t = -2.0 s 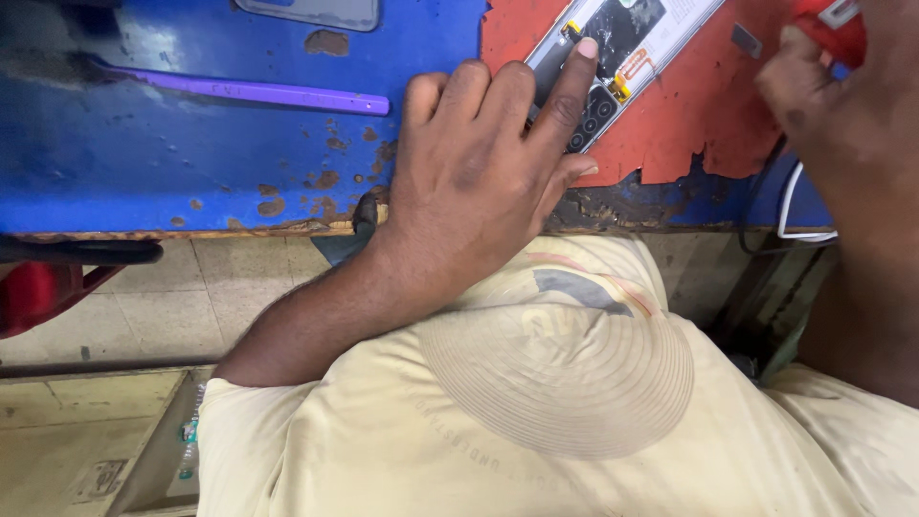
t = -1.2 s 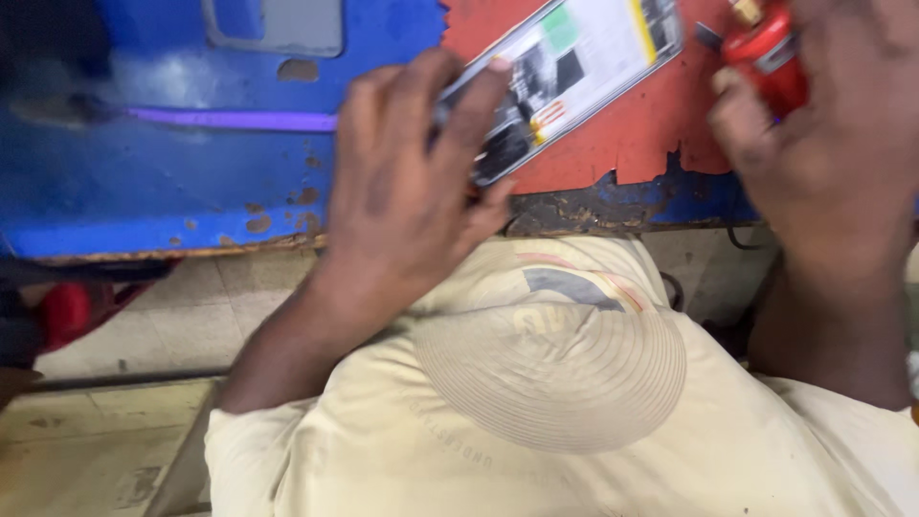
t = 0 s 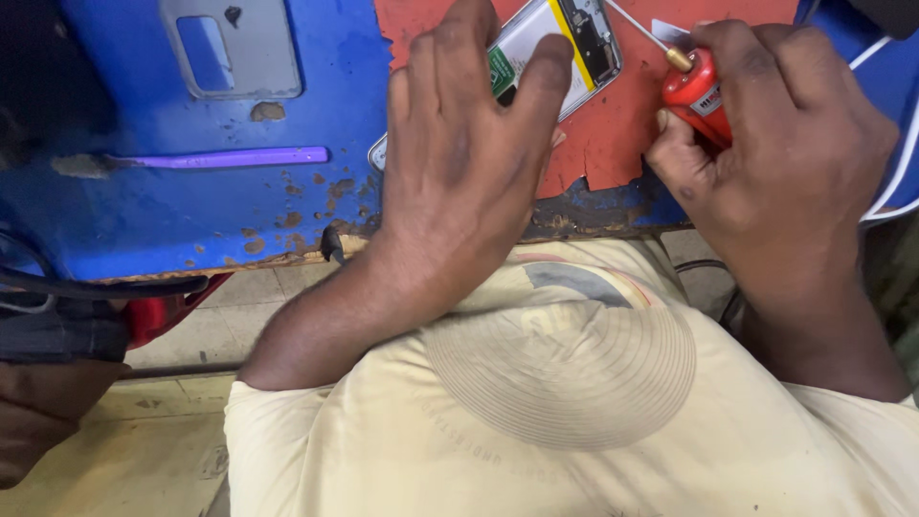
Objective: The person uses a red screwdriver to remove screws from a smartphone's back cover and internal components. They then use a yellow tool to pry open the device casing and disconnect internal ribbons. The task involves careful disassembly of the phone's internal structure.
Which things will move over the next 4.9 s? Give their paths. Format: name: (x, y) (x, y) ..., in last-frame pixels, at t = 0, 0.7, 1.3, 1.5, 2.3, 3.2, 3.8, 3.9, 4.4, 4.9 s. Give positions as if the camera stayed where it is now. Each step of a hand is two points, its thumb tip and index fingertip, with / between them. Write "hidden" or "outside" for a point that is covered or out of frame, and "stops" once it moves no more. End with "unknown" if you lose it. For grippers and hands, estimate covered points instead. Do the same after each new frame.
opened smartphone: (500, 83) (497, 90) (499, 89) (501, 88) (500, 85) (456, 73) (452, 77) stops
red screwdriver: (699, 93) (686, 108) (682, 107) (681, 108) (680, 123) (744, 111) stops
left hand: (540, 124)/(548, 43) (526, 126)/(539, 78) (533, 126)/(537, 81) (547, 128)/(539, 78) (553, 118)/(594, 19) (492, 142)/(526, 27) (493, 147)/(499, 34) (494, 146)/(501, 36) (494, 145)/(497, 39) (495, 139)/(488, 49)
right hand: (693, 147)/(710, 75) (685, 147)/(697, 83) (670, 147)/(693, 83) (674, 147)/(694, 79) (650, 155)/(705, 80) (743, 154)/(758, 90) (742, 154)/(757, 90) (742, 153)/(758, 90) (747, 154)/(756, 92) (750, 155)/(754, 93)

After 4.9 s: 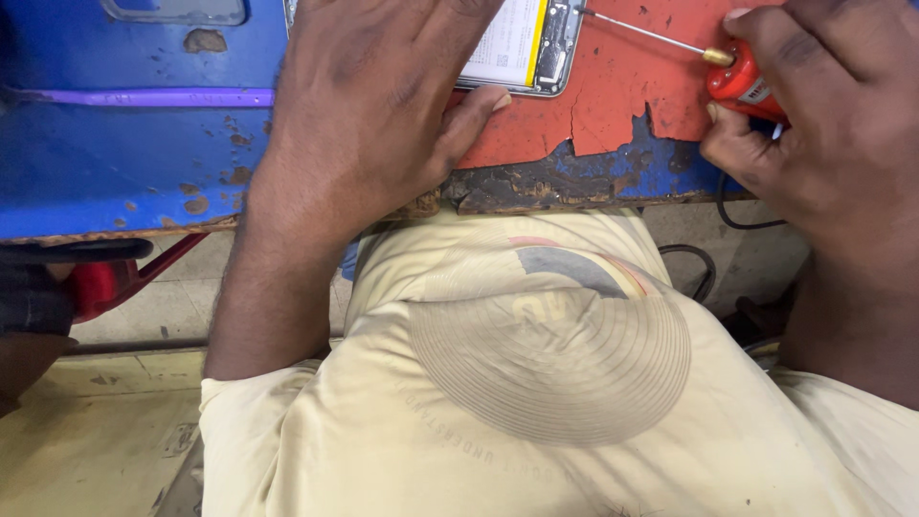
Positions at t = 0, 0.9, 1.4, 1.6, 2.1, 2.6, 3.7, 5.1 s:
opened smartphone: (437, 26) (431, 28) (430, 29) (430, 29) (433, 25) (433, 28) (437, 27) (483, 35)
red screwdriver: (747, 80) (735, 93) (731, 101) (731, 101) (724, 119) (723, 122) (715, 118) (718, 94)
left hand: (489, 103)/outside (484, 100)/(473, 3) (481, 98)/(471, 7) (484, 96)/(468, 10) (481, 107)/outside (482, 103)/outside (487, 97)/(474, 2) (474, 133)/(369, 5)
right hand: (754, 132)/(766, 62) (750, 135)/(758, 66) (756, 136)/(746, 67) (757, 135)/(742, 66) (727, 136)/(723, 73) (732, 130)/(722, 76) (722, 134)/(717, 71) (716, 147)/(739, 74)

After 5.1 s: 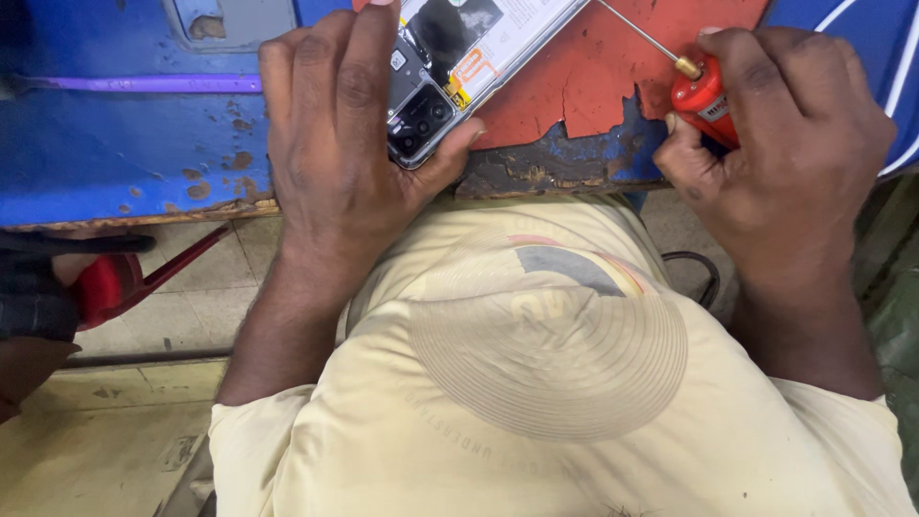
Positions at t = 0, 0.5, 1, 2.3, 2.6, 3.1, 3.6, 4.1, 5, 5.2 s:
opened smartphone: (481, 40) (477, 45) (481, 44) (470, 53) (466, 55) (470, 47) (458, 49) (453, 65) (435, 79) (433, 80)
red screwdriver: (705, 98) (719, 100) (709, 110) (655, 146) (645, 151) (620, 164) (594, 177) (575, 189) (566, 189) (561, 196)
left hand: (472, 134)/(372, 11) (470, 135)/(373, 15) (473, 134)/(375, 12) (458, 147)/(368, 21) (456, 147)/(366, 20) (460, 160)/(359, 18) (457, 187)/(357, 23) (465, 203)/(362, 36) (460, 202)/(358, 43) (459, 201)/(355, 50)
right hand: (704, 149)/(724, 78) (710, 149)/(737, 80) (711, 158)/(729, 87) (646, 169)/(658, 104) (636, 176)/(645, 111) (612, 180)/(613, 115) (592, 192)/(580, 131) (573, 206)/(556, 145) (576, 204)/(549, 152) (569, 216)/(543, 158)

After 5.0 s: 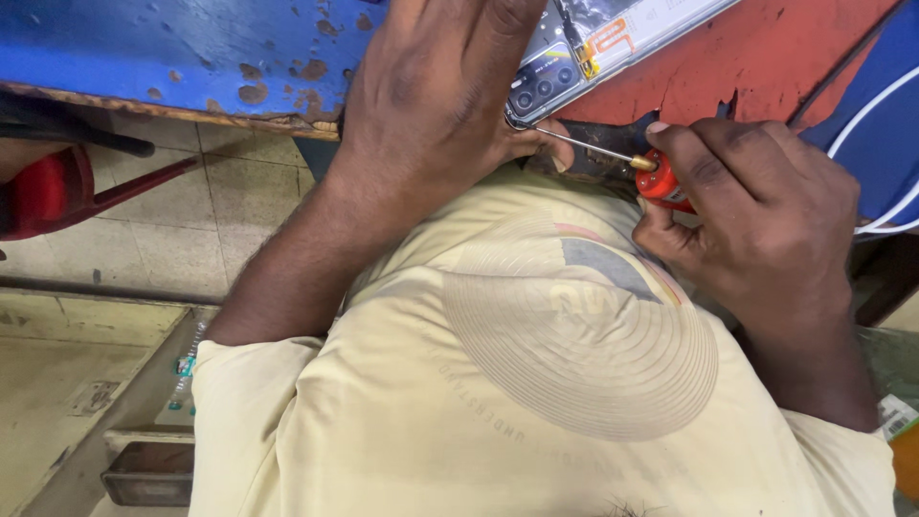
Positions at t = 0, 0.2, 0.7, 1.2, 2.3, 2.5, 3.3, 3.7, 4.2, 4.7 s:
opened smartphone: (603, 26) (602, 26) (606, 27) (653, 9) (685, 3) (685, 3) (685, 3) (685, 3) outside outside
red screwdriver: (661, 180) (657, 185) (653, 210) outside (674, 268) (667, 269) outside hidden hidden hidden
left hand: (550, 171)/outside (549, 169)/outside (548, 156)/outside (552, 106)/outside (597, 169)/(572, 160) (522, 191)/(497, 187) outside outside (568, 69)/outside (586, 61)/outside
right hand: (657, 198)/(662, 137) (652, 208)/(658, 141) (625, 243)/(646, 158) (881, 145)/outside (660, 307)/(646, 231) (664, 301)/(658, 229) outside outside outside outside

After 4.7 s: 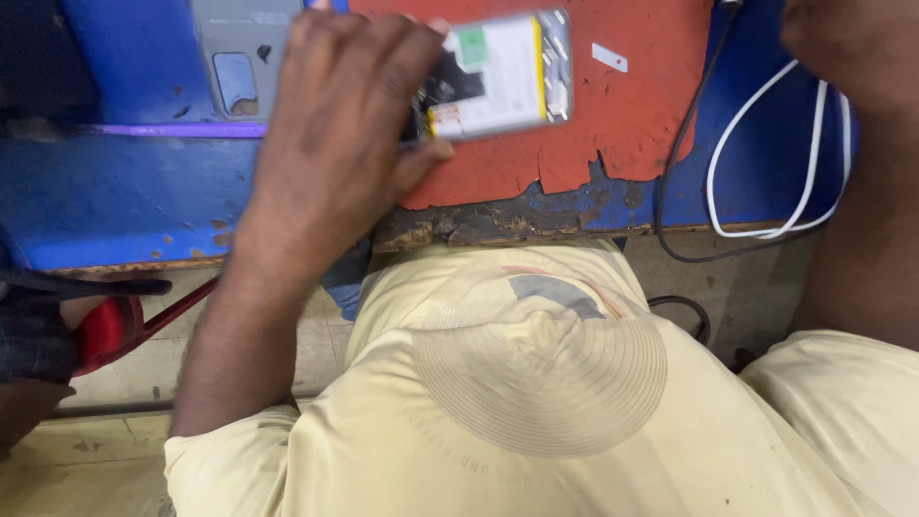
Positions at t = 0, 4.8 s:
right hand: outside/(804, 7) (688, 55)/(639, 29)

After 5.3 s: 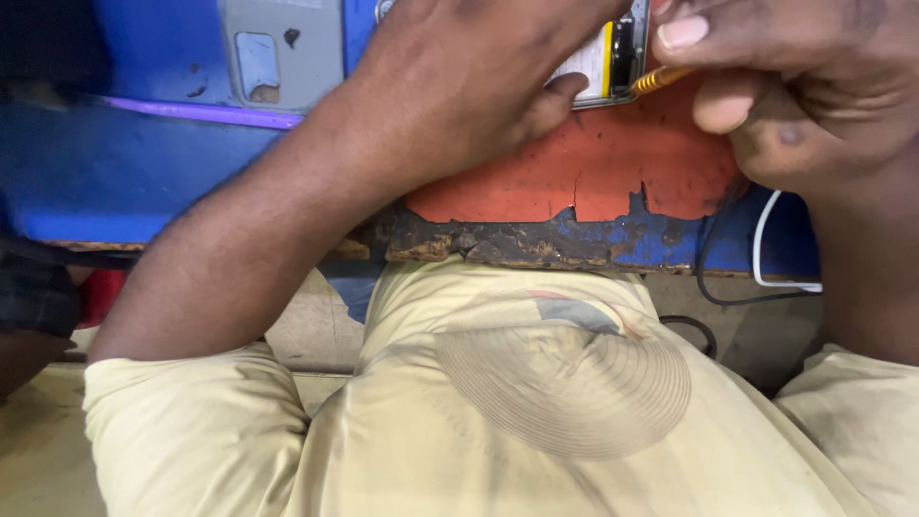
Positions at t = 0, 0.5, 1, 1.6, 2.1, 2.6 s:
left hand: (568, 94)/(603, 11) (575, 48)/(599, 21) (573, 75)/(598, 50) (582, 76)/(587, 57) (600, 103)/(612, 77) (597, 95)/(611, 67)
right hand: (723, 54)/(680, 44) (757, 54)/(702, 39) (736, 61)/(679, 54) (738, 66)/(673, 51) (750, 65)/(695, 45) (742, 69)/(693, 52)

